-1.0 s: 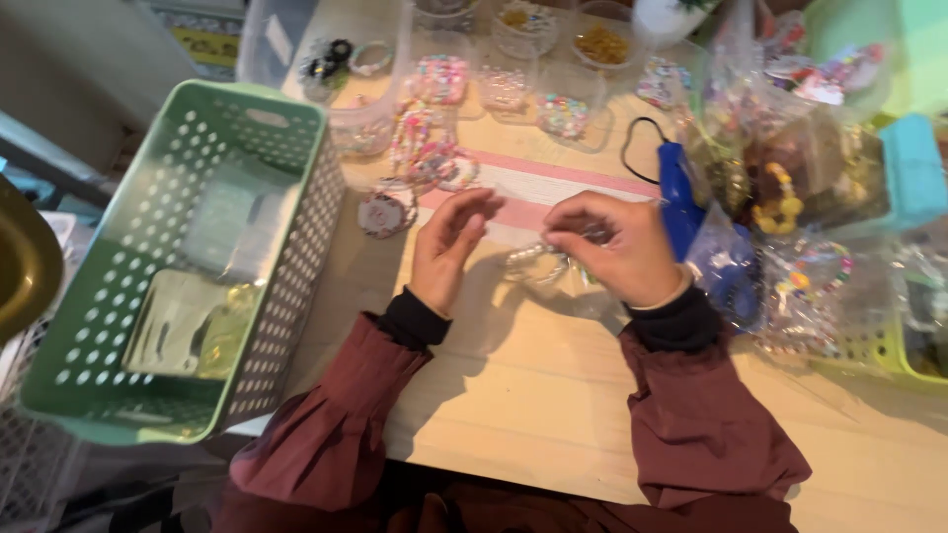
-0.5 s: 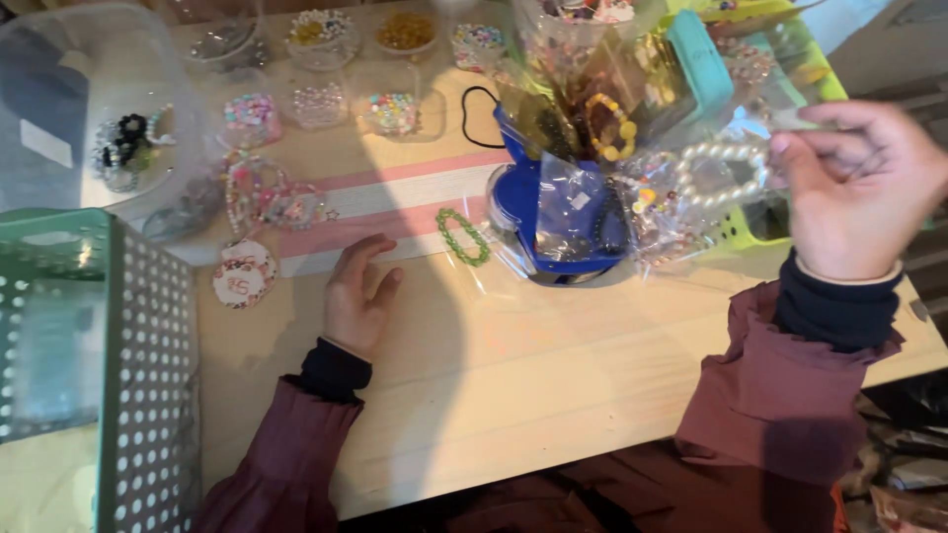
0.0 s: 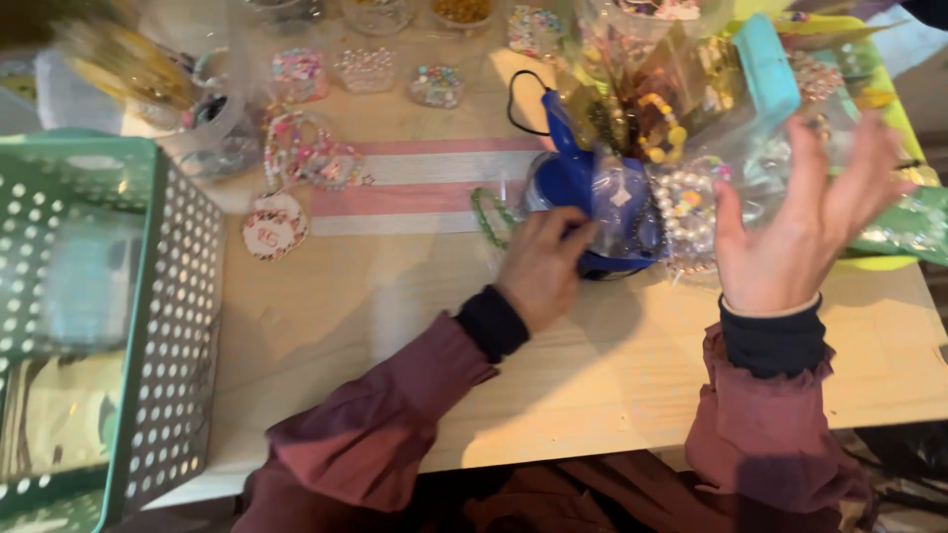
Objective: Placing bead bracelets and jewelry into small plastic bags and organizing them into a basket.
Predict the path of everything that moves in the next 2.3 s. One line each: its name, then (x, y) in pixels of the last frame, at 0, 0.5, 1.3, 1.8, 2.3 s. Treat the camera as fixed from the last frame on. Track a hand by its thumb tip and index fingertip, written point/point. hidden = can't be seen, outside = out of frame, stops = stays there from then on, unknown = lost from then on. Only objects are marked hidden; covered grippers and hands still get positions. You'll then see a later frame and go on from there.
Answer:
bagged white pearl bracelet: (693, 204) (694, 221) (648, 208) stops
bagged green bead bracelet: (495, 216) (495, 216) (494, 232) (620, 215) hidden
bagged dark bead bracelet: (625, 210) (687, 211) hidden hidden hidden
left hand: (565, 267)/(594, 222) (616, 261)/(674, 183) (482, 229)/(478, 199) (505, 222)/(495, 186) (450, 222)/(449, 198)
right hand: (737, 186)/(781, 146) (618, 287)/(622, 256) (587, 274)/(604, 249) (651, 225)/(638, 190) (600, 237)/(600, 204)

